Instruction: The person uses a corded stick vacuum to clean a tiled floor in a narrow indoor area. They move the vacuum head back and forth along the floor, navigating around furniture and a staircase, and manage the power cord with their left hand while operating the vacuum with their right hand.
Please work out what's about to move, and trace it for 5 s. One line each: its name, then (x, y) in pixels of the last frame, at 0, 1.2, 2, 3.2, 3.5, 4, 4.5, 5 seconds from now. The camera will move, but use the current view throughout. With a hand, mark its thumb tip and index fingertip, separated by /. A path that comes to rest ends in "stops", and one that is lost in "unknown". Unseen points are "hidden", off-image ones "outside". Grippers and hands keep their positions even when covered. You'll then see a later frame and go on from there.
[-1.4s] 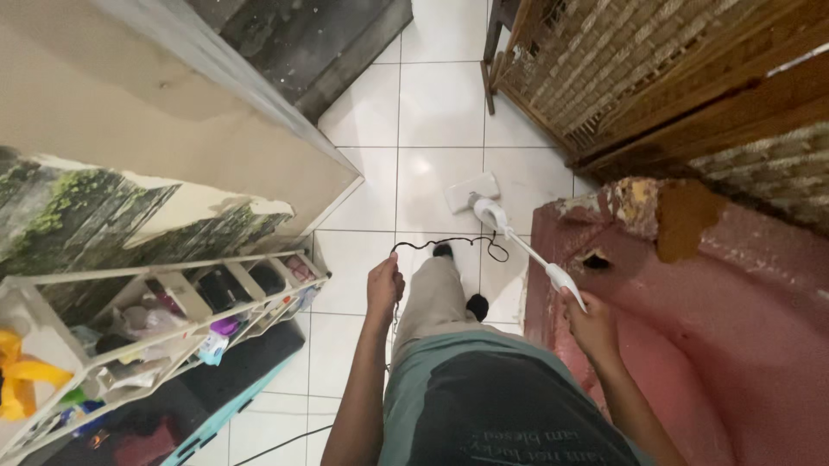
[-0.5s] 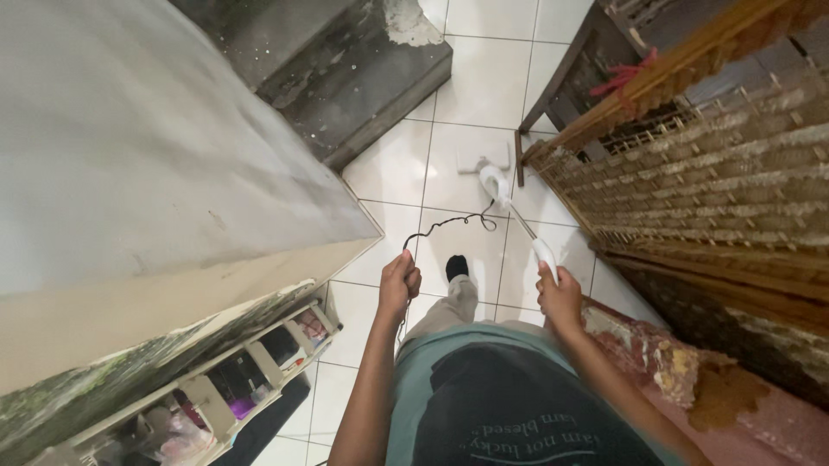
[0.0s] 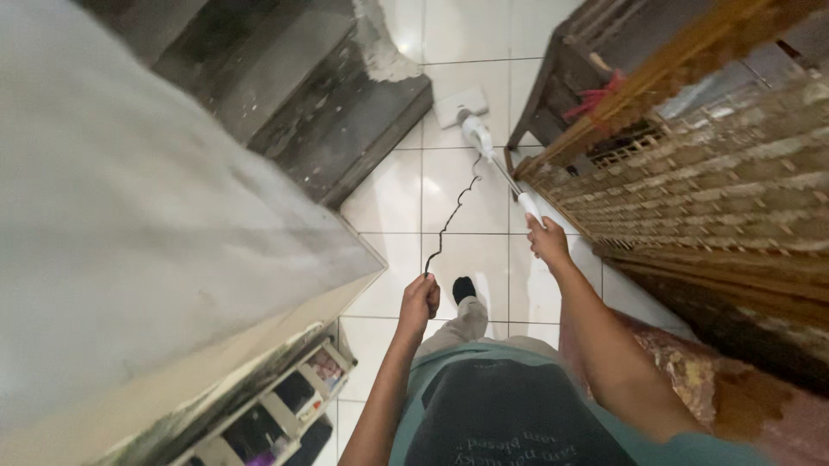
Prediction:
white stick vacuum cleaner: (479, 137) (519, 227) (621, 392) (479, 294) (435, 258) (421, 267) (419, 287) (378, 273)
black power cord: (452, 214) (503, 293) (568, 394) (469, 352) (426, 320) (412, 314) (411, 317) (399, 337)
left hand: (429, 275)/(430, 296) (477, 326)/(471, 347) (523, 395)/(516, 417) (448, 383)/(452, 403) (415, 355)/(420, 374) (398, 341)/(405, 360) (405, 351)/(416, 370) (412, 369)/(422, 389)
right hand: (527, 215)/(529, 231) (562, 313)/(558, 324) outside (576, 339)/(579, 315) (516, 297)/(519, 275) (497, 304)/(499, 279) (490, 307)/(487, 284) (442, 305)/(446, 289)

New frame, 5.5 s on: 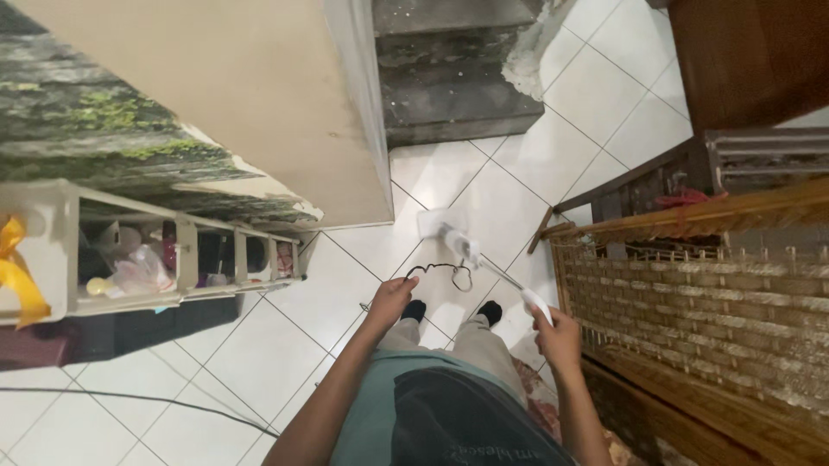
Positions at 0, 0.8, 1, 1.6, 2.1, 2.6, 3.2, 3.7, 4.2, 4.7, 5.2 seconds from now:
white stick vacuum cleaner: (464, 246) (483, 217) (482, 209) (482, 189) (482, 173) (482, 164) (444, 232) (419, 215) (427, 233) (424, 406) outside
black power cord: (439, 265) (449, 248) (445, 244) (445, 233) (445, 222) (448, 219) (427, 254) (409, 260) (390, 283) (374, 392) outside
left hand: (415, 279)/(409, 298) (417, 267)/(407, 286) (415, 267)/(407, 286) (413, 262)/(405, 281) (412, 258)/(403, 277) (424, 259)/(415, 276) (407, 270)/(399, 288) (389, 297)/(386, 317) (363, 310)/(357, 331) (329, 378)/(317, 397) (340, 450)/outside
right hand: (534, 307)/(531, 316) (540, 272)/(542, 258) (537, 268)/(540, 253) (538, 240)/(541, 226) (541, 215)/(543, 203) (537, 213)/(540, 201) (486, 304)/(494, 283) (464, 274)/(472, 250) (459, 330)/(461, 343) outside outside

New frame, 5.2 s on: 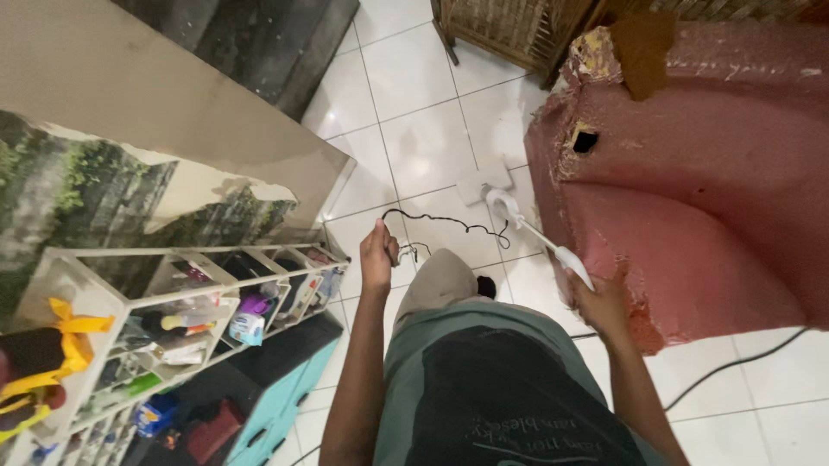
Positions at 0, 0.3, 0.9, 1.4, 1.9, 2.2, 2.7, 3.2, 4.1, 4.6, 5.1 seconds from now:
white stick vacuum cleaner: (506, 207) (499, 184) (444, 107) (394, 36) outside outside outside outside outside outside outside
black power cord: (443, 219) (434, 212) (385, 161) (351, 87) (306, 12) outside outside outside outside outside outside
left hand: (375, 222)/(382, 247) (368, 231)/(374, 251) (331, 204)/(338, 221) (316, 129)/(320, 149) (278, 47)/(283, 69) (269, 5)/(274, 23) outside outside outside outside outside
right hand: (569, 269)/(565, 284) (560, 242)/(568, 254) (500, 176)/(511, 191) (453, 88)/(465, 111) (415, 6)/(424, 26) outside outside outside outside outside outside

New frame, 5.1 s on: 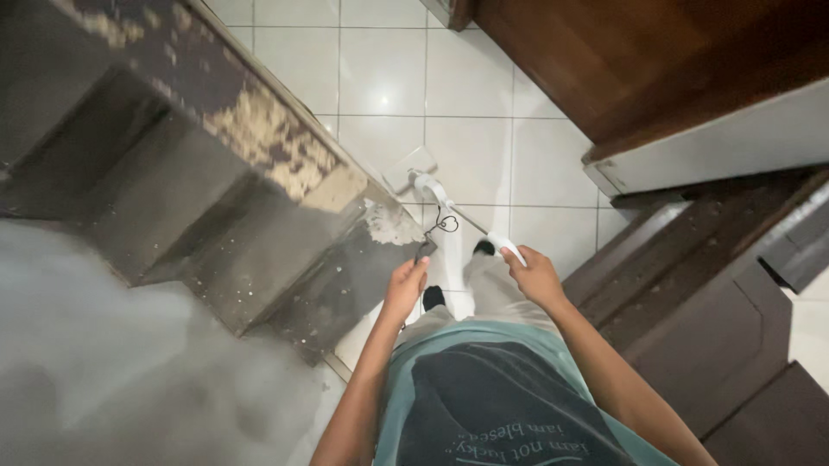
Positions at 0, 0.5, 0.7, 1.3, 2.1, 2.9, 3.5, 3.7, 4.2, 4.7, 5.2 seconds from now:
white stick vacuum cleaner: (434, 190) (398, 73) (400, 49) (509, 31) outside outside outside outside outside outside outside
black power cord: (434, 228) (434, 129) (441, 91) (483, 45) outside outside outside outside outside outside outside
left hand: (425, 260)/(421, 279) (452, 174)/(453, 194) (458, 132)/(460, 154) (447, 68)/(458, 83) outside outside outside outside outside outside outside
right hand: (504, 251)/(509, 266) (470, 138)/(477, 151) (489, 102)/(498, 115) (595, 43)/(604, 64) outside outside outside outside outside outside outside

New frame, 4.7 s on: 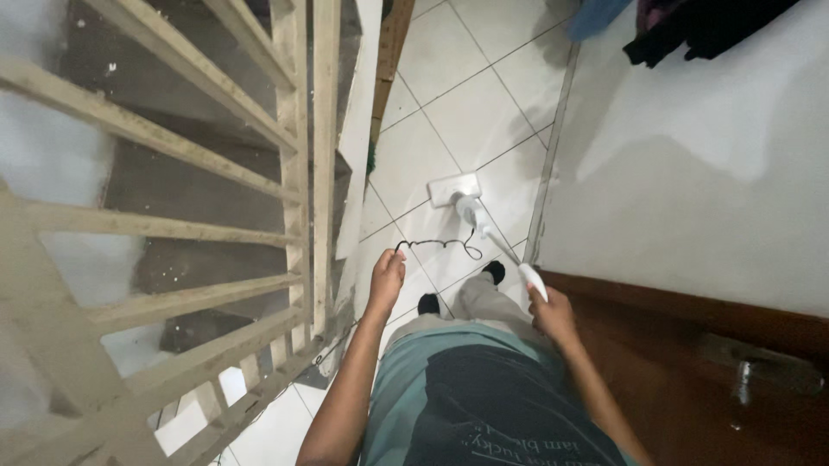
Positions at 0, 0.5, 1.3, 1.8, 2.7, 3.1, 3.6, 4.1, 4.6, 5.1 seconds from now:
white stick vacuum cleaner: (473, 215) (450, 156) (459, 22) (503, 26) outside outside outside outside outside outside
black power cord: (437, 242) (423, 201) (442, 65) outside outside outside outside outside outside outside
left hand: (400, 252)/(404, 264) (397, 226)/(393, 243) (424, 104)/(427, 121) outside outside outside outside outside outside outside
right hand: (531, 288)/(530, 300) (512, 215)/(512, 231) (516, 80)/(519, 97) (561, 70)/(557, 92) outside outside outside outside outside outside

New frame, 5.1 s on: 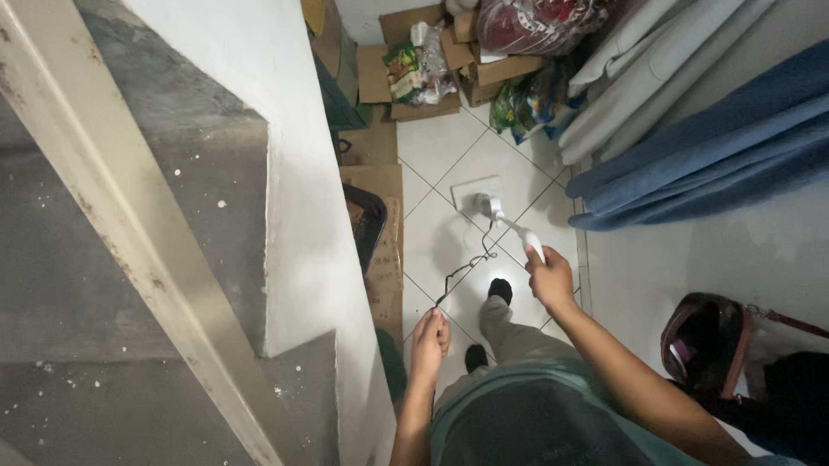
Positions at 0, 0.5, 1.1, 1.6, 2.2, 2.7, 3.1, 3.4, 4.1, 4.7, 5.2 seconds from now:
white stick vacuum cleaner: (491, 207) (484, 167) (493, 190) (489, 156) (566, 277) (563, 228) (551, 229) (526, 287) (454, 257) (422, 173) (415, 149)
black power cord: (466, 265) (465, 237) (471, 264) (467, 240) (505, 308) (513, 292) (504, 300) (477, 331) (444, 310) (416, 256) (407, 234)
left hand: (433, 310)/(439, 331) (442, 304)/(443, 323) (441, 306)/(444, 325) (449, 313)/(450, 329) (460, 321)/(457, 337) (472, 346)/(471, 360) (466, 359)/(464, 375) (438, 344)/(438, 360) (430, 342)/(435, 355) (423, 324)/(431, 341) (413, 321)/(420, 334)
right hand: (527, 246)/(525, 257) (528, 246)/(529, 262) (533, 232)/(531, 249) (531, 221)/(529, 234) (612, 345)/(606, 361) (585, 316)/(590, 321) (568, 302)/(567, 317) (570, 355)/(571, 367) (516, 295)/(522, 304) (459, 200)/(466, 215) (439, 175)/(445, 189)

